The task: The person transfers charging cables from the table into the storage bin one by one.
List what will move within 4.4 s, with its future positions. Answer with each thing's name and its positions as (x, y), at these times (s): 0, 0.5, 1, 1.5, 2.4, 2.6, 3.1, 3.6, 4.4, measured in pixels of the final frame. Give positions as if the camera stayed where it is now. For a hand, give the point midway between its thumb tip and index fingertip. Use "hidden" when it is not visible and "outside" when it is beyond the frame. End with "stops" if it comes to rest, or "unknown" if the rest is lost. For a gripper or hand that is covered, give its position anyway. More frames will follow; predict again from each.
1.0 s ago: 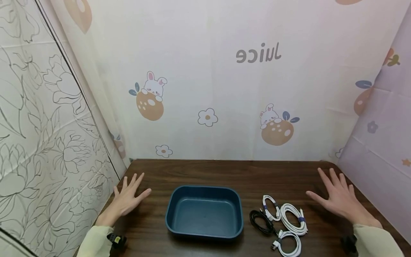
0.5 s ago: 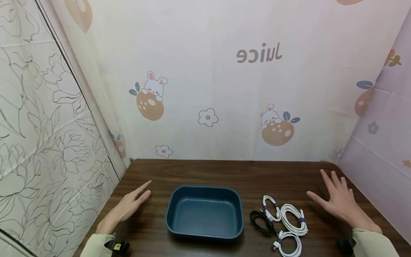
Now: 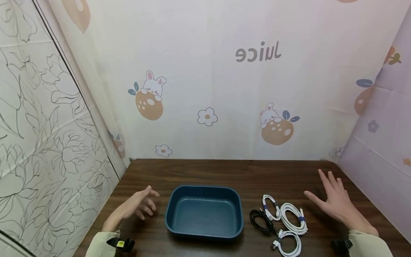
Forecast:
left hand: (160, 193) (165, 199) (168, 201) (173, 203) (177, 204) stops

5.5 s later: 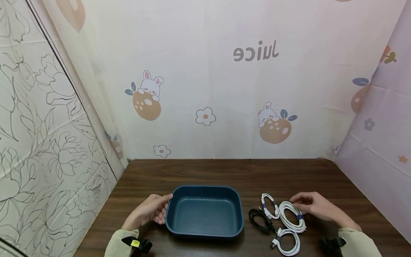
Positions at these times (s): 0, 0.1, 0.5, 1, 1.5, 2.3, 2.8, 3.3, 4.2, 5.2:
large white coiled cable with blue strap: (292, 217) (292, 217) (292, 217) (292, 217) (293, 217) (296, 216) (296, 213) (295, 208) (281, 195) (250, 184)
right hand: (300, 205) (300, 206) (299, 208) (299, 207) (300, 206) (303, 204) (303, 200) (302, 196) (289, 183) (257, 173)

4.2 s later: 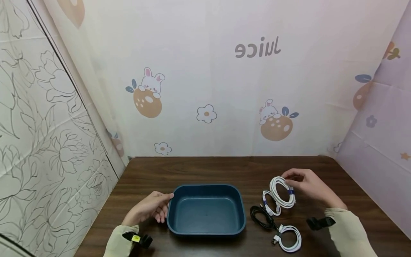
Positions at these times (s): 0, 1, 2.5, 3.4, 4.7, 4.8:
large white coiled cable with blue strap: (282, 192) (251, 181) (222, 186) (209, 191) (195, 207) (194, 208)
right hand: (291, 181) (259, 171) (229, 174) (214, 180) (197, 197) (196, 198)

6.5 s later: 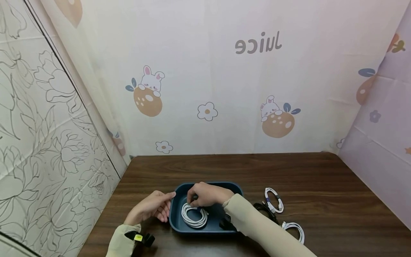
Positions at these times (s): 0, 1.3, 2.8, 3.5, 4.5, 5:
right hand: (195, 207) (215, 185) (256, 182) (279, 181) (284, 189) (280, 194)

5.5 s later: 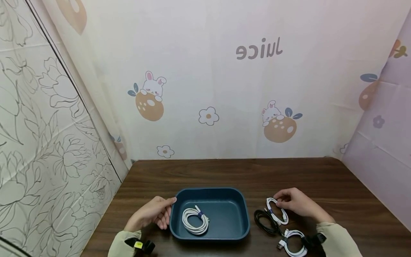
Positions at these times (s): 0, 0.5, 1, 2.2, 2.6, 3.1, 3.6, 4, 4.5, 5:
small white coiled cable with blue strap: (277, 211) (281, 213) (281, 213) (280, 205) (279, 201) (271, 197) (264, 191) (255, 189) (248, 187) (240, 183)
right hand: (282, 204) (283, 205) (283, 203) (285, 193) (283, 189) (277, 186) (269, 182) (261, 179) (252, 177) (245, 174)

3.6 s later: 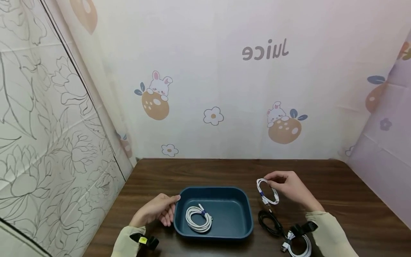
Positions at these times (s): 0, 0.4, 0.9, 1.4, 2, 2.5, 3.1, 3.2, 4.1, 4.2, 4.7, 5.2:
small white coiled cable with blue strap: (268, 192) (259, 189) (251, 187) (244, 183) (232, 184) (223, 187) (216, 194) (215, 194) (212, 204) (211, 207) stops
right hand: (273, 182) (265, 180) (256, 178) (249, 174) (237, 175) (227, 178) (219, 185) (218, 185) (213, 196) (212, 200) (207, 203) (205, 204)

